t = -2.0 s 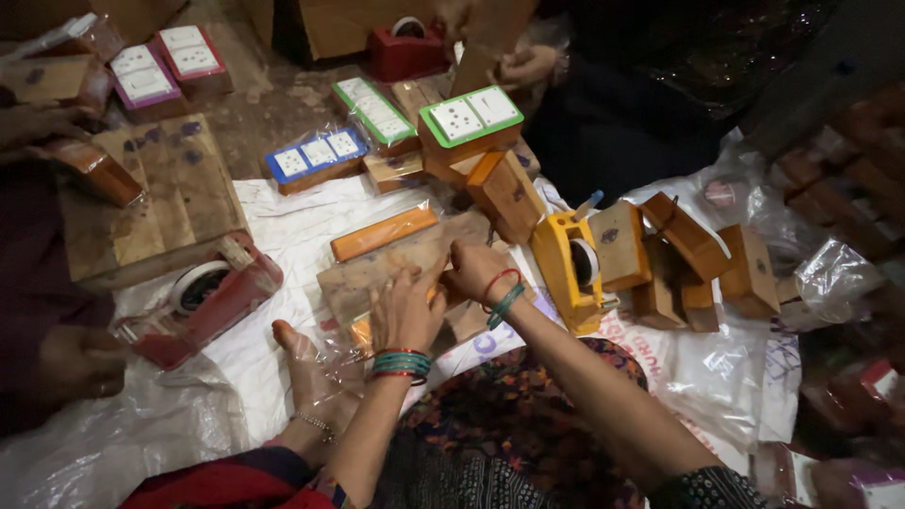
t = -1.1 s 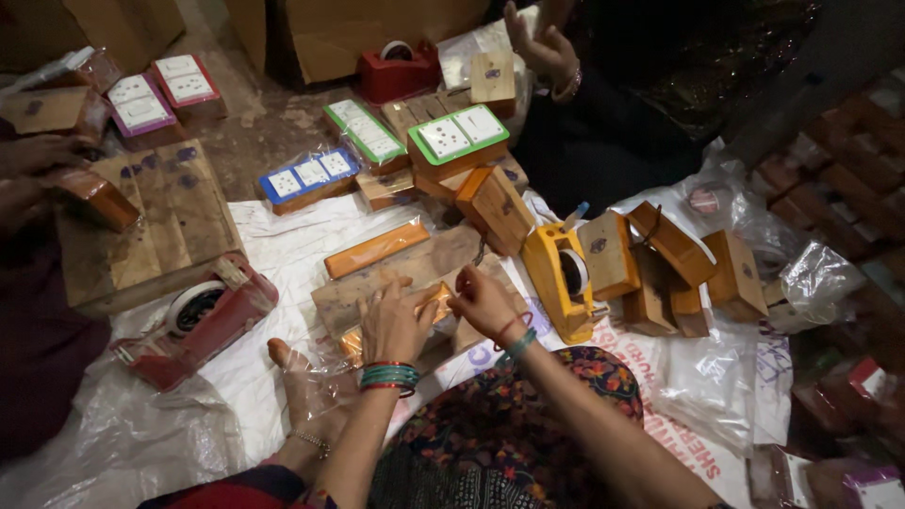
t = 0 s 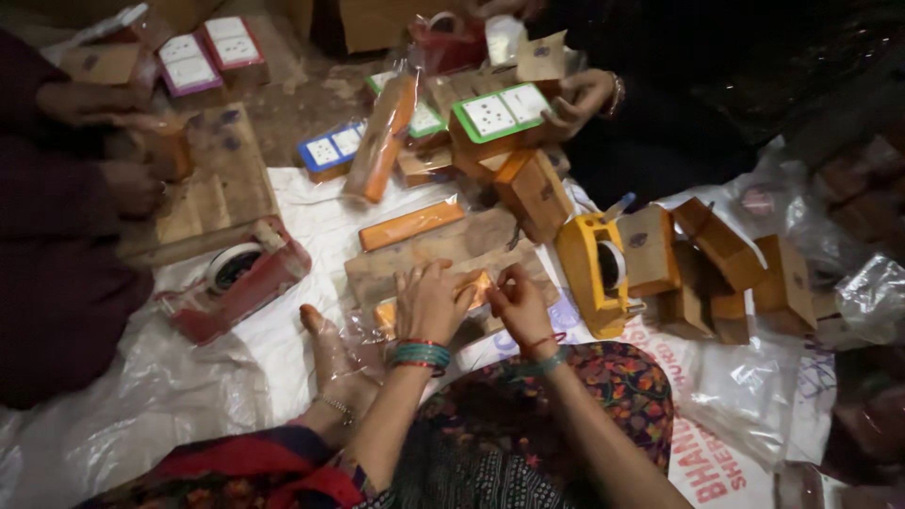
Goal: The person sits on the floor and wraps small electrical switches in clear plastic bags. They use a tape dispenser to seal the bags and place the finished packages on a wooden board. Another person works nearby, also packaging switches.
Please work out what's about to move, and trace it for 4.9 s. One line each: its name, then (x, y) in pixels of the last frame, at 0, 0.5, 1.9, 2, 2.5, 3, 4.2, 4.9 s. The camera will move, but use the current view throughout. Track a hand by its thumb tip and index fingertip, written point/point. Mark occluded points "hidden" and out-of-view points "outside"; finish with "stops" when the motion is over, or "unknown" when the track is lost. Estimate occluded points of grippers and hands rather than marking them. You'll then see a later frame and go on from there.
orange wooden switch box in clear plastic bag: (431, 304) (421, 305) (428, 300) (433, 312) (425, 330) (437, 328) (459, 306) (477, 299)
left hand: (472, 289)/(477, 272) (465, 288)/(455, 283) (404, 339)/(378, 294) (428, 338)/(412, 293) (415, 299)/(407, 282) (468, 326)/(456, 279) (419, 287)/(428, 275) (488, 284)/(492, 273)
right hand: (489, 291)/(501, 286) (475, 310)/(490, 311) (472, 330)/(509, 292) (454, 342)/(494, 290) (429, 362)/(446, 307) (429, 357)/(444, 306) (471, 340)/(495, 284) (459, 343)/(460, 303)

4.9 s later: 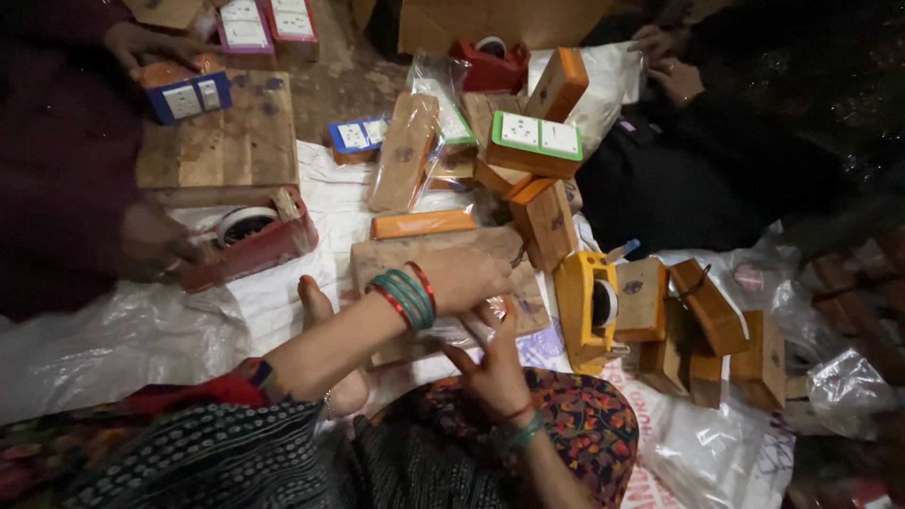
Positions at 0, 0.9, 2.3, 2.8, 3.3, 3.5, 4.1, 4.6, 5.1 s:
orange wooden switch box in clear plastic bag: (474, 311) (463, 320) (465, 298) (466, 296) (454, 297) (458, 301) (462, 312) (469, 303) (462, 300)
left hand: (488, 298)/(494, 289) (490, 291)/(495, 282) (468, 299)/(458, 293) (469, 287)/(455, 281) (457, 284)/(441, 290) (473, 274)/(464, 267) (459, 295)/(456, 273) (470, 323)/(465, 289) (459, 323)/(460, 309)
right hand: (447, 350)/(457, 311) (483, 347)/(475, 320) (478, 293)/(482, 270) (475, 299)/(481, 265) (466, 295)/(472, 268) (467, 292)/(470, 268) (479, 294)/(473, 280) (495, 323)/(473, 298) (618, 327)/(628, 306)

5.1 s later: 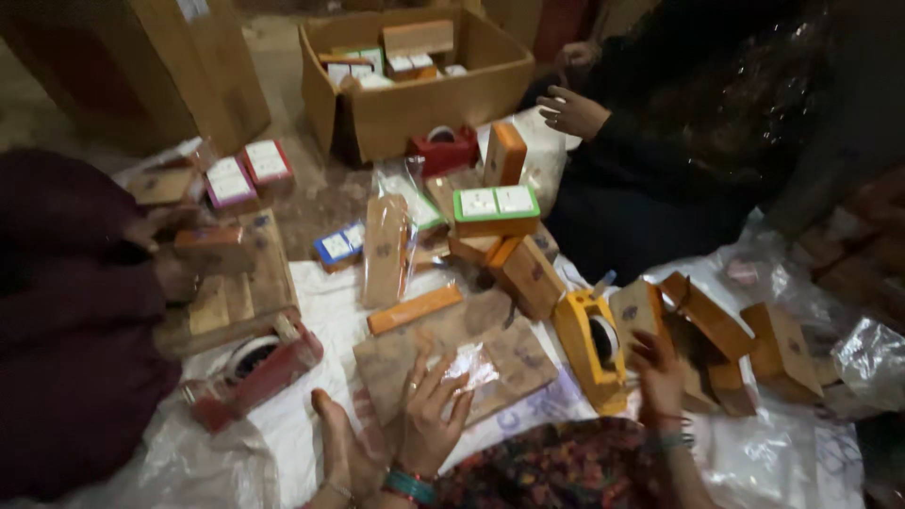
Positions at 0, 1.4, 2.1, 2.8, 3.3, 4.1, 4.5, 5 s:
left hand: (466, 394)/(464, 380) (472, 399)/(468, 384) (478, 390)/(465, 360) (481, 388)/(472, 356) (479, 398)/(465, 360) (462, 394)/(475, 371) (462, 398)/(474, 373) (467, 398)/(475, 365)
right hand: (629, 354)/(632, 330) (631, 404)/(630, 409) (510, 366)/(503, 361) (500, 381)/(509, 367) (503, 402)/(512, 391) (615, 356)/(615, 359) (641, 412)/(640, 414) (618, 396)/(621, 402)

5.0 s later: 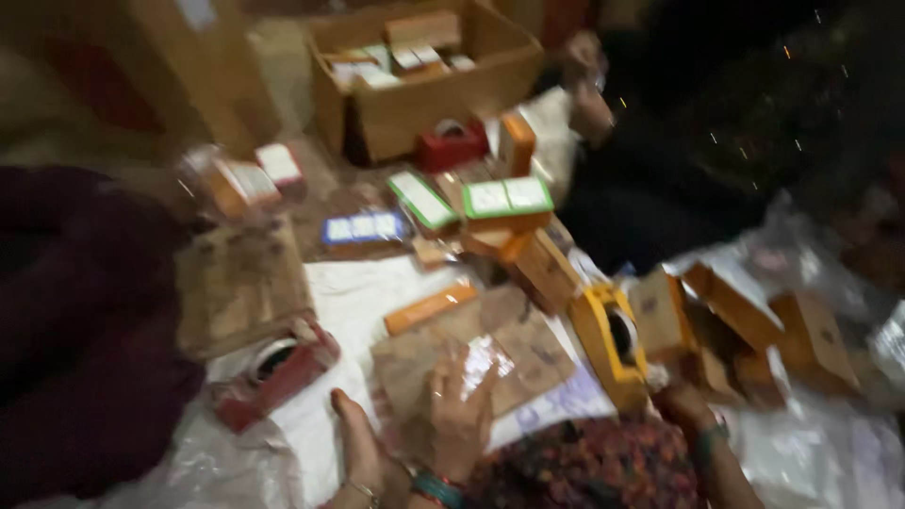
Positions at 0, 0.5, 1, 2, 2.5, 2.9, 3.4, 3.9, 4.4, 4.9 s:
orange wooden switch box in clear plastic bag: (478, 365) (479, 367) (485, 377) (498, 367) (482, 381) (471, 368) (460, 381) (461, 399) (476, 387) (469, 374)
left hand: (485, 394)/(492, 361) (489, 384)/(435, 338) (495, 399)/(423, 357) (491, 388)/(489, 357) (488, 417)/(442, 383) (479, 395)/(446, 352) (427, 393)/(406, 375) (379, 415)/(372, 394) (504, 399)/(490, 343) (498, 389)/(474, 363)
right hand: (640, 388)/(643, 395) (643, 384)/(644, 390) (662, 380)/(660, 382) (512, 386)/(531, 388) (484, 440)/(490, 422) (477, 422)/(482, 419) (478, 420)/(482, 420) (506, 422)/(510, 424) (649, 335)/(652, 335) (675, 344)/(671, 345)

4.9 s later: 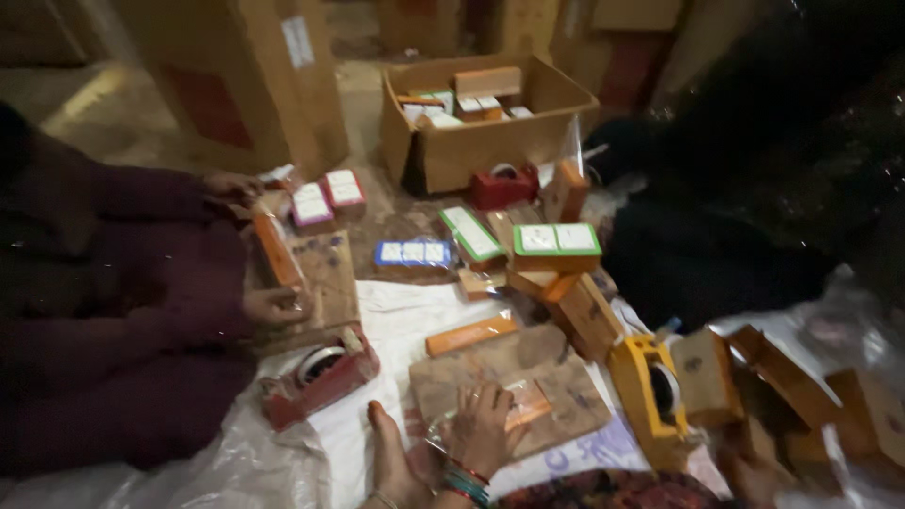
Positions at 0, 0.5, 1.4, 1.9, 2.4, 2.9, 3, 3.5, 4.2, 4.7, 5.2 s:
orange wooden switch box in clear plastic bag: (502, 409) (507, 415) (506, 422) (493, 422) (506, 417) (507, 415) (507, 415) (513, 417) (515, 417) (493, 408) (476, 416)
left hand: (530, 428)/(508, 398) (497, 435)/(497, 396) (522, 439)/(530, 404) (487, 455)/(489, 398) (508, 446)/(500, 403) (505, 446)/(499, 404) (505, 446)/(499, 404) (511, 446)/(485, 388) (504, 444)/(504, 402) (478, 441)/(420, 376) (481, 420)/(473, 369)
right hand: (719, 410)/(714, 409) (696, 446)/(699, 452) (535, 436)/(555, 437) (576, 433)/(582, 421) (677, 418)/(673, 419) (706, 473)/(702, 473) (690, 473)/(687, 474) (613, 439)/(610, 437) (516, 438)/(536, 434) (495, 467)/(511, 457) (497, 459)/(504, 457)

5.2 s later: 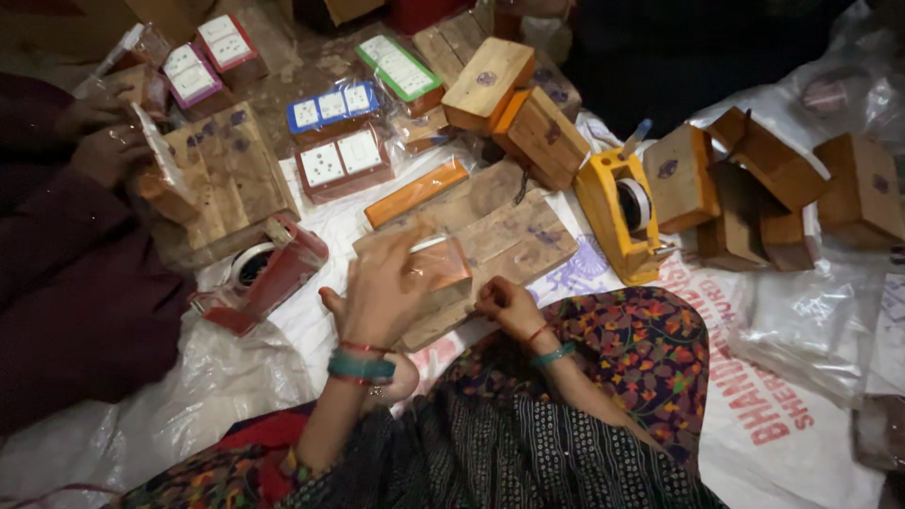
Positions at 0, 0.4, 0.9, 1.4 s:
orange wooden switch box in clear plastic bag: (431, 271) (437, 269) (438, 266) (451, 259)
left hand: (438, 275)/(418, 224) (402, 263)/(397, 246) (443, 298)/(380, 230) (455, 289)/(423, 263)
right hand: (474, 301)/(481, 298) (477, 304)/(483, 299) (608, 223)/(613, 215) (643, 217)/(651, 220)

